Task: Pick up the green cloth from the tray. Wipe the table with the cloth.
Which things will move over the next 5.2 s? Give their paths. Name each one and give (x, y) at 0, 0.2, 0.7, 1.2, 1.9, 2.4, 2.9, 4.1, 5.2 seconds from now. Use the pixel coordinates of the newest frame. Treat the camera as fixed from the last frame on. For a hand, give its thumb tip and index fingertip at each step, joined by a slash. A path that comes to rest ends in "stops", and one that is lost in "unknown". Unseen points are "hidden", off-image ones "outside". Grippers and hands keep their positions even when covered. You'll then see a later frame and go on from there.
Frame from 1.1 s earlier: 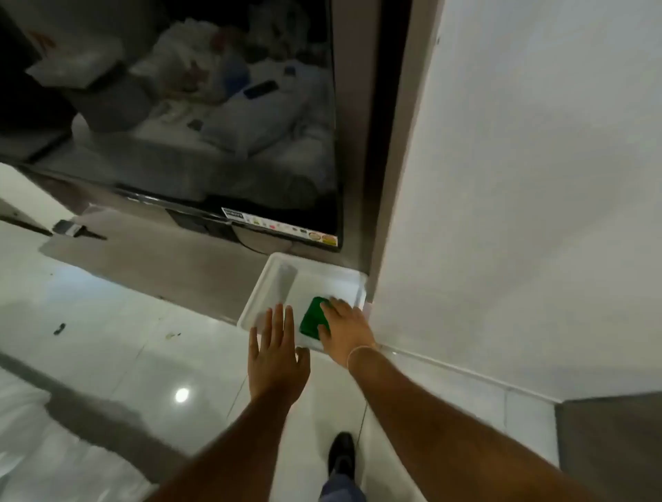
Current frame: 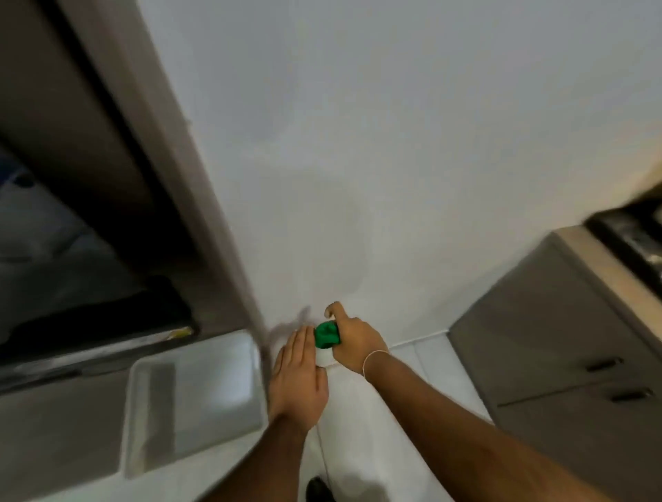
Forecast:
green cloth: (328, 334) (428, 331) outside outside outside outside outside outside outside
left hand: (318, 367)/(307, 329) (409, 349)/(406, 310) (629, 366)/(634, 330) outside outside outside outside outside outside
right hand: (343, 347)/(329, 322) (441, 344)/(425, 314) outside outside outside outside outside outside outside

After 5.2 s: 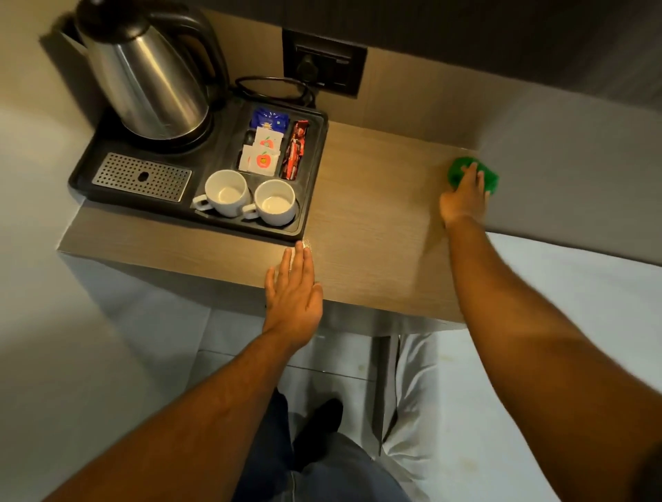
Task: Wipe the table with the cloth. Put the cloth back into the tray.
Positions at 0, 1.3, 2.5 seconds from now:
green cloth: (472, 176) (227, 221) outside
left hand: (314, 285)/(305, 247) (201, 273)/(167, 230) outside
right hand: (457, 194)/(480, 167) (242, 260)/(227, 214) outside

